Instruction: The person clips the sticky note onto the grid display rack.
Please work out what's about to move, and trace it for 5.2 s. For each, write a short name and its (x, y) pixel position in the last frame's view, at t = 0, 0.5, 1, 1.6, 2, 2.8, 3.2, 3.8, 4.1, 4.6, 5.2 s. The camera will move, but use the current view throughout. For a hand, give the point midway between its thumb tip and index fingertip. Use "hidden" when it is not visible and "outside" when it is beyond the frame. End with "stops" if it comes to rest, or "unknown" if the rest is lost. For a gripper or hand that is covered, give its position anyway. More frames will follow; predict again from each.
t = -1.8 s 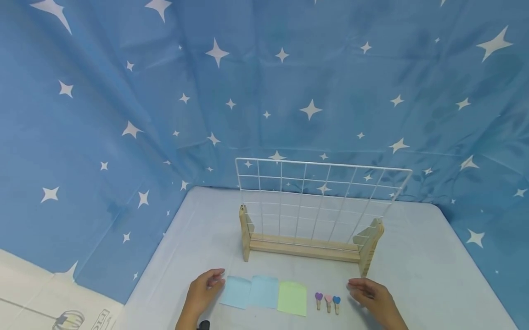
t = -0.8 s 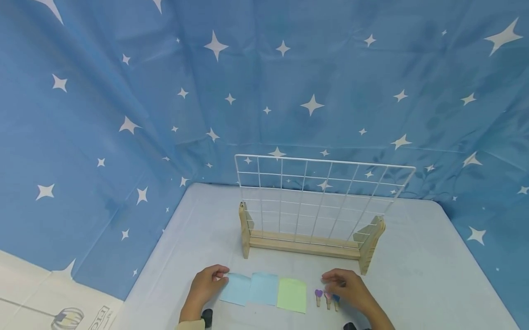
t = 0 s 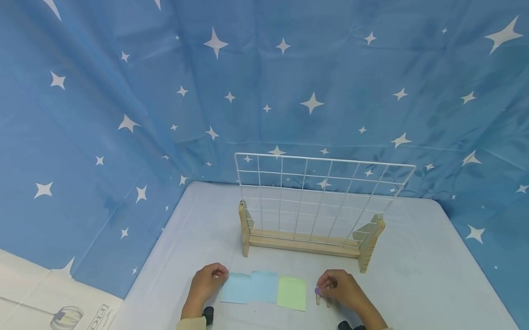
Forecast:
light blue sticky note: (236, 288) (233, 284) (228, 280) (228, 273) (230, 270) (231, 270) (232, 268) (238, 265) (239, 263) (241, 260) (246, 254)
purple heart clothespin: (318, 294) (319, 293) (326, 279) (326, 266) (324, 256) (324, 250) (322, 245) (322, 245) (322, 241) (320, 237) (320, 233)
left hand: (230, 276) (225, 273) (220, 269) (219, 262) (221, 260) (222, 260) (224, 256) (229, 253) (230, 251) (232, 247) (238, 241)
right hand: (323, 291) (325, 290) (330, 277) (330, 267) (329, 256) (328, 249) (327, 246) (326, 245) (326, 242) (324, 237) (324, 233)

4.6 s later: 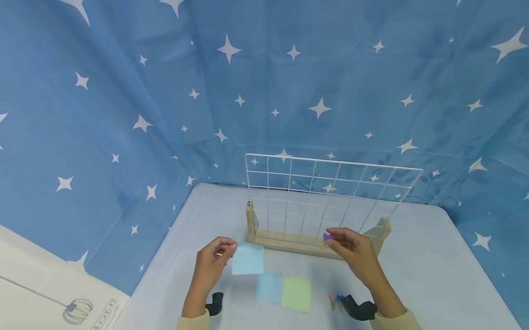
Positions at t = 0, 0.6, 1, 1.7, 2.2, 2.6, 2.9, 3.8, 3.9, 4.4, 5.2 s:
light blue sticky note: (248, 259) (253, 253) (256, 252) (259, 244) (261, 241) (263, 237) (265, 233) (275, 225) (275, 224) (276, 217) (276, 206)
purple heart clothespin: (326, 238) (327, 234) (325, 231) (322, 226) (321, 223) (319, 222) (317, 220) (314, 213) (314, 212) (312, 207) (307, 200)
left hand: (239, 246) (245, 240) (247, 238) (250, 230) (252, 226) (255, 221) (257, 217) (266, 209) (266, 208) (268, 200) (268, 191)
right hand: (331, 238) (331, 234) (330, 231) (326, 225) (326, 222) (324, 221) (322, 219) (319, 212) (318, 211) (318, 206) (312, 199)

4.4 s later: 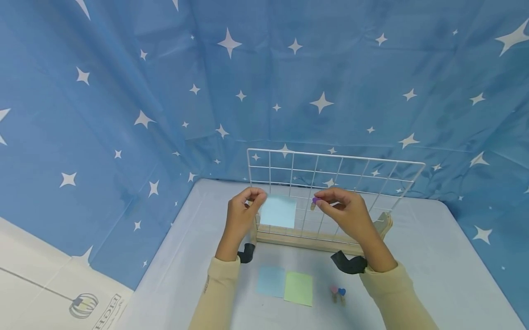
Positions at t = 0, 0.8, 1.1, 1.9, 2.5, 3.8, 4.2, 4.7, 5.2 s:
light blue sticky note: (279, 212) (279, 202) (280, 198) (281, 192) (280, 188) (279, 183) (279, 182) (279, 182) (279, 177)
purple heart clothespin: (314, 202) (309, 195) (308, 192) (304, 184) (299, 177) (291, 168) (287, 166) (283, 164) (281, 164)
left hand: (270, 196) (270, 187) (271, 183) (272, 178) (271, 175) (270, 169) stops
right hand: (320, 201) (315, 194) (313, 190) (311, 183) (306, 176) (298, 166) (293, 163) (287, 162) (285, 161)

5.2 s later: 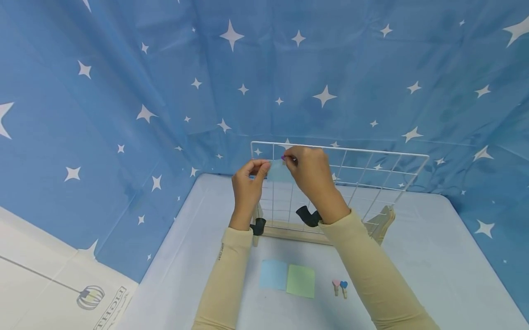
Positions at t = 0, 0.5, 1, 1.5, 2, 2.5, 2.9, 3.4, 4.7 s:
left hand: (274, 164) (274, 164) (269, 169) (273, 188) (275, 207) (273, 218) (273, 228) (271, 237) (270, 251)
right hand: (288, 156) (297, 158) (304, 176) (320, 196) (337, 208) (345, 221) (349, 232) (351, 243) (355, 265)

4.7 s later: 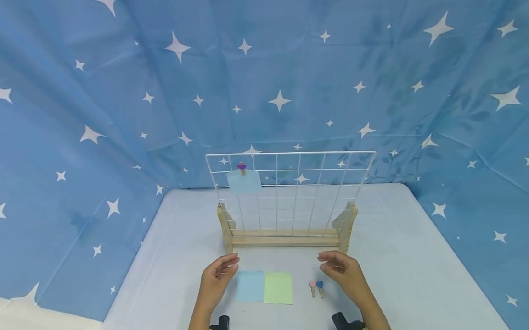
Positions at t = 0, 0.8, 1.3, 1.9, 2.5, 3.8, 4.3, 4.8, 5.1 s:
light blue sticky note: (250, 285) (250, 285) (250, 285) (250, 285) (251, 286) (248, 276) (249, 271) (251, 266) (254, 263)
pink heart clothespin: (312, 287) (312, 287) (312, 287) (312, 287) (312, 287) (320, 262) (321, 253) (322, 249) (323, 244)
left hand: (241, 261) (242, 264) (244, 266) (244, 269) (245, 273) (241, 265) (241, 261) (243, 256) (245, 254)
right hand: (324, 263) (323, 268) (322, 269) (317, 278) (315, 284) (326, 260) (328, 252) (328, 249) (329, 245)

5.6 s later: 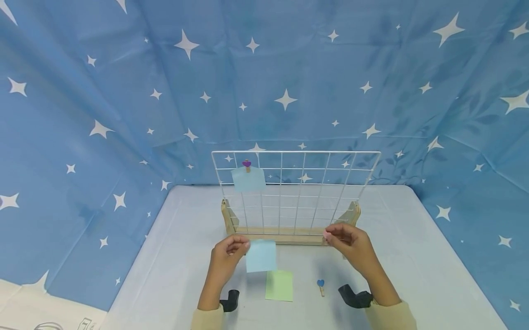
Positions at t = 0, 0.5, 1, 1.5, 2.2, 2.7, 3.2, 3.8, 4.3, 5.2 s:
light blue sticky note: (261, 256) (265, 251) (269, 246) (272, 235) (277, 229) (278, 224) (281, 220) (284, 215) (285, 209) (287, 194)
pink heart clothespin: (326, 237) (324, 232) (324, 228) (322, 222) (322, 215) (322, 212) (321, 208) (321, 200) (321, 197) (315, 188)
left hand: (253, 244) (256, 240) (260, 234) (261, 224) (266, 217) (268, 210) (271, 205) (275, 200) (275, 195) (277, 182)
right hand: (330, 235) (329, 233) (329, 227) (327, 221) (327, 214) (325, 209) (325, 206) (324, 197) (325, 194) (319, 185)

